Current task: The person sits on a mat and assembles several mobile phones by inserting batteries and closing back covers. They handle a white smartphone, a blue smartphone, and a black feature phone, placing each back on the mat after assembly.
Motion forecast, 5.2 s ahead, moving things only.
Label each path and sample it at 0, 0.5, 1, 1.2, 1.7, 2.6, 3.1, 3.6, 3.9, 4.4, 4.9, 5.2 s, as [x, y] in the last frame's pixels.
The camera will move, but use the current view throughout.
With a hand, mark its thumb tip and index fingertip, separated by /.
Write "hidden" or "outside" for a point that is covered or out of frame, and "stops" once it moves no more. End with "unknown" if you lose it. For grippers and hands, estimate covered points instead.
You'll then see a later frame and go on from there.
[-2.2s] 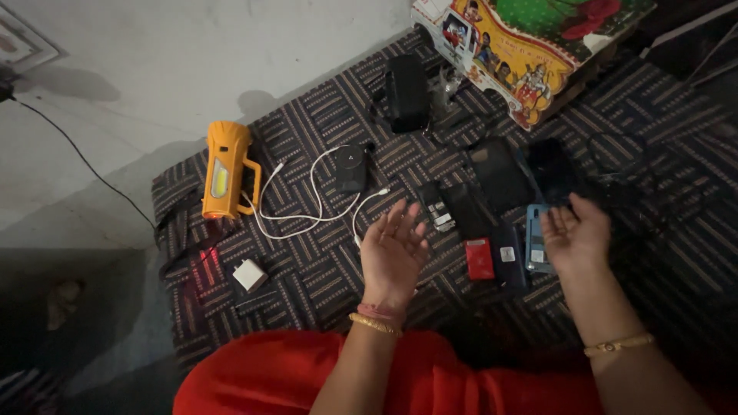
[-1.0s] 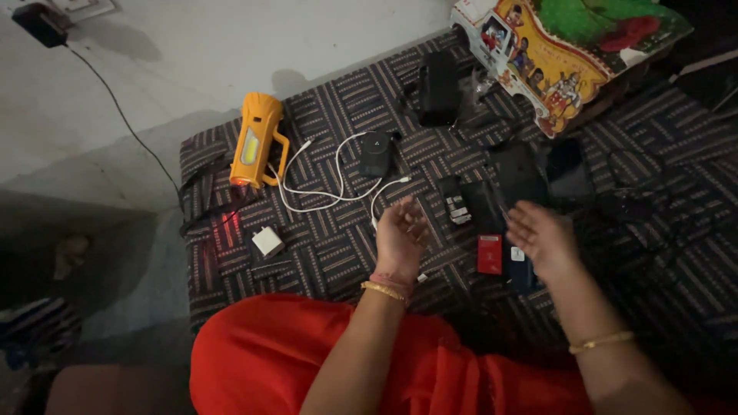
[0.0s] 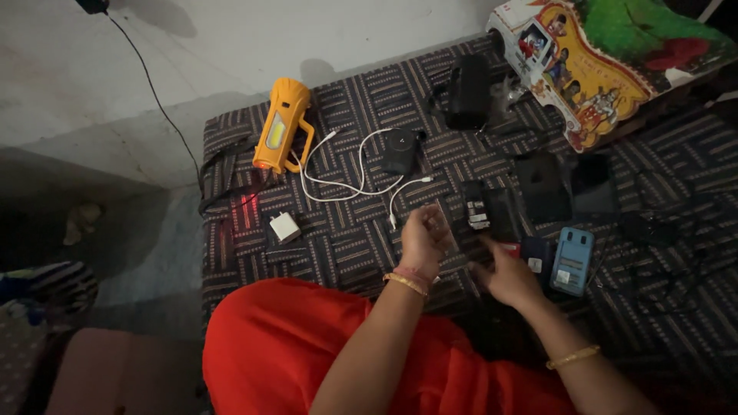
black feature phone: [475, 205] [467, 209] [458, 220] [459, 218] [466, 217] [544, 190] [511, 229] [484, 222] [431, 214] [439, 223] stops
black phone back cover: [502, 213] [502, 213] [502, 213] [502, 213] [502, 213] [502, 213] [502, 213] [502, 213] [502, 213] [505, 209] [492, 194] [455, 200]
left hand: [427, 210]/[435, 210] [430, 210]/[436, 213] [418, 212]/[432, 220] [418, 205]/[429, 208] [437, 198]/[436, 201] [511, 197]/[519, 188] [507, 205]/[526, 207] [477, 191]/[504, 202] [421, 190]/[441, 192] [422, 200]/[446, 200] [424, 204]/[451, 204] [419, 200]/[451, 197]
right hand: [472, 266]/[485, 234] [474, 255]/[477, 241] [481, 246]/[491, 228] [482, 243]/[496, 219] [486, 232]/[493, 215] [593, 201]/[584, 206] [517, 246]/[509, 244] [515, 234]/[491, 239] [495, 243]/[498, 233] [501, 242]/[518, 221] [485, 234]/[514, 207] [463, 253]/[484, 208]

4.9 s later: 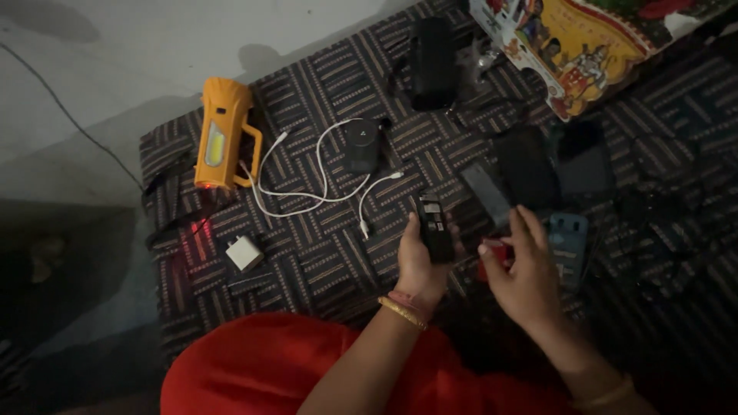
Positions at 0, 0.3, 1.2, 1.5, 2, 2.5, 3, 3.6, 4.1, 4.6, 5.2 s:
black feature phone: [435, 228] [430, 228] [464, 223] [467, 219] [466, 211] [460, 202] [470, 205] [474, 203] stops
black phone back cover: [488, 194] [445, 207] [477, 213] [480, 211] [484, 205] [474, 203] [476, 203] [478, 201] stops
left hand: [411, 215]/[441, 212] [404, 213]/[441, 204] [444, 202]/[481, 206] [445, 208]/[478, 204] [457, 209]/[474, 186] [458, 204]/[454, 178] [467, 210]/[463, 179] [470, 212]/[467, 179] [474, 213]/[468, 179] stops
right hand: [484, 248]/[514, 212] [461, 276]/[480, 222] [479, 250]/[493, 223] [480, 248]/[496, 223] [488, 243]/[499, 220] [479, 248]/[489, 218] [480, 249]/[489, 219] [482, 249]/[490, 219] stops

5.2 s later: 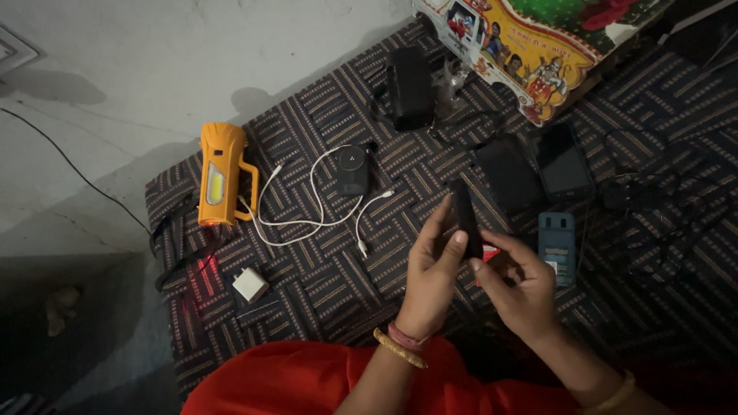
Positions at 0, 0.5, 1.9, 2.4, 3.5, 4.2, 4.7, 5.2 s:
black feature phone: [464, 219] [462, 220] [465, 234] [495, 241] [462, 228] [484, 228] [504, 235] [478, 257]
black phone back cover: [468, 218] [466, 217] [466, 229] [496, 235] hidden hidden [505, 237] [479, 253]
left hand: [462, 233]/[451, 198] [467, 240]/[458, 201] [412, 216]/[440, 223] [443, 231]/[457, 222] [423, 222]/[424, 187] [440, 228]/[438, 202] [458, 230]/[488, 235] [432, 252]/[428, 207]
right hand: [477, 265]/[482, 234] [474, 267]/[478, 233] [500, 250]/[499, 223] [537, 251]/[526, 229] [495, 238]/[477, 218] [495, 241]/[497, 221] [518, 233]/[511, 222] [499, 254]/[505, 226]

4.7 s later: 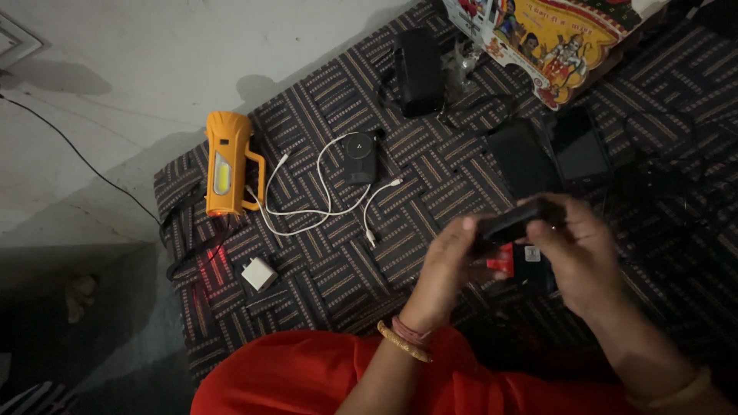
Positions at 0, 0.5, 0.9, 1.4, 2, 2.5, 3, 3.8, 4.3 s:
black feature phone: [515, 224] [488, 247] [487, 231] [466, 233] [476, 245] [482, 255] [481, 245] [482, 224] [467, 232]
black phone back cover: [517, 226] [489, 242] [487, 227] [468, 230] [480, 242] [514, 233] [519, 251] [515, 223] [506, 217]
left hand: [467, 218]/[498, 224] [440, 242]/[436, 195] [473, 241]/[434, 184] [480, 255]/[450, 178] [488, 261]/[463, 194] [482, 255]/[472, 199] [442, 213]/[493, 225] [488, 242]/[467, 205] [440, 223]/[485, 227]
right hand: [530, 222]/[523, 211] [510, 244]/[517, 215] [500, 255]/[510, 205] [500, 264]/[490, 234] [503, 281]/[482, 242] [524, 249]/[506, 245] [515, 244]/[502, 217] [502, 232]/[497, 212] [520, 225]/[493, 211]

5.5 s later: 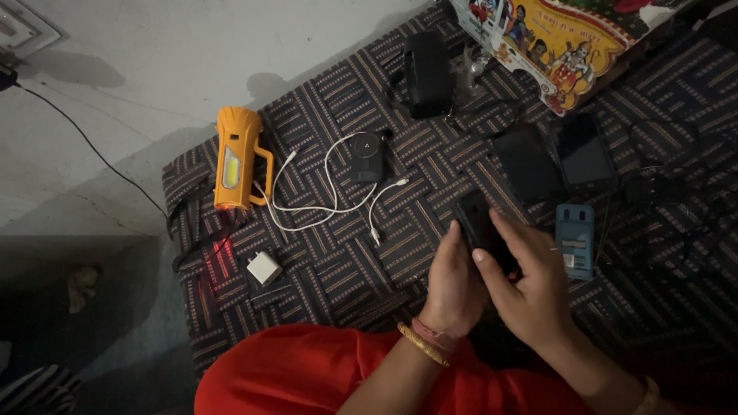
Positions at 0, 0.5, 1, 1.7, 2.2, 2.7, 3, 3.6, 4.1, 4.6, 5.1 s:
black feature phone: [482, 236] [483, 236] [483, 235] [481, 231] [487, 222] [488, 222] [488, 223] [481, 226] [488, 233] [488, 236] [503, 243]
black phone back cover: [485, 232] [486, 233] [486, 232] [483, 229] [491, 219] [491, 220] [492, 221] [484, 223] [490, 231] [489, 234] [503, 239]
left hand: [452, 224]/[494, 215] [450, 224]/[492, 216] [449, 220]/[496, 219] [451, 221]/[493, 214] [468, 219]/[488, 205] [469, 220]/[486, 201] [472, 222]/[486, 202] [469, 223]/[479, 206] [471, 220]/[479, 207] [477, 229]/[479, 213] [497, 241]/[496, 227]
right hand: [481, 254]/[493, 212] [479, 256]/[493, 215] [479, 255]/[493, 216] [480, 252]/[493, 215] [493, 246]/[502, 213] [492, 248]/[500, 214] [492, 249]/[501, 215] [486, 253]/[492, 216] [490, 247]/[488, 225] [497, 249]/[496, 232] [514, 245]/[516, 226]

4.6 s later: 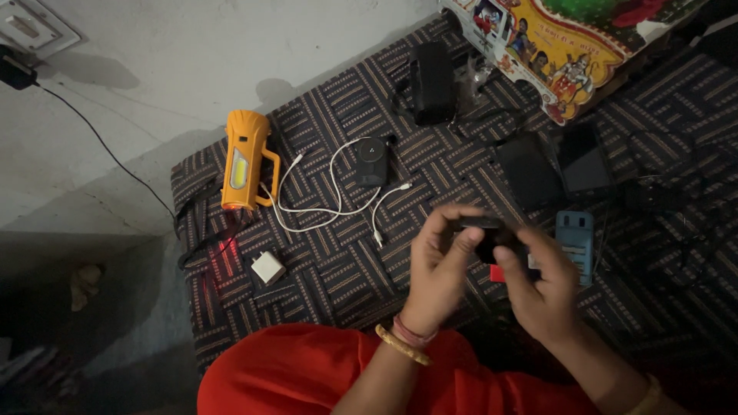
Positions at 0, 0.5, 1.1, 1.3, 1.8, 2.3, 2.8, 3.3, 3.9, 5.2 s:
black feature phone: [490, 236] [505, 243] [508, 243] [504, 245] [512, 243] [506, 244] [511, 233] [502, 237] [498, 242] [511, 247]
black phone back cover: [491, 234] [505, 239] [508, 240] [504, 242] [512, 240] [506, 241] [511, 230] [502, 234] [498, 238] [511, 243]
left hand: [480, 229]/[482, 214] [500, 240]/[499, 227] [499, 243]/[496, 225] [498, 244]/[495, 231] [516, 252]/[510, 230] [504, 249]/[501, 225] [495, 247]/[487, 216] [486, 243]/[479, 227] [497, 252]/[489, 233] [509, 253]/[505, 237]
right hand: [499, 250]/[498, 233] [515, 245]/[518, 227] [521, 248]/[524, 231] [518, 251]/[522, 232] [535, 239]/[530, 231] [531, 247]/[539, 214] [548, 240]/[549, 223] [518, 244]/[525, 222] [517, 242]/[520, 225] [525, 251]/[518, 237]

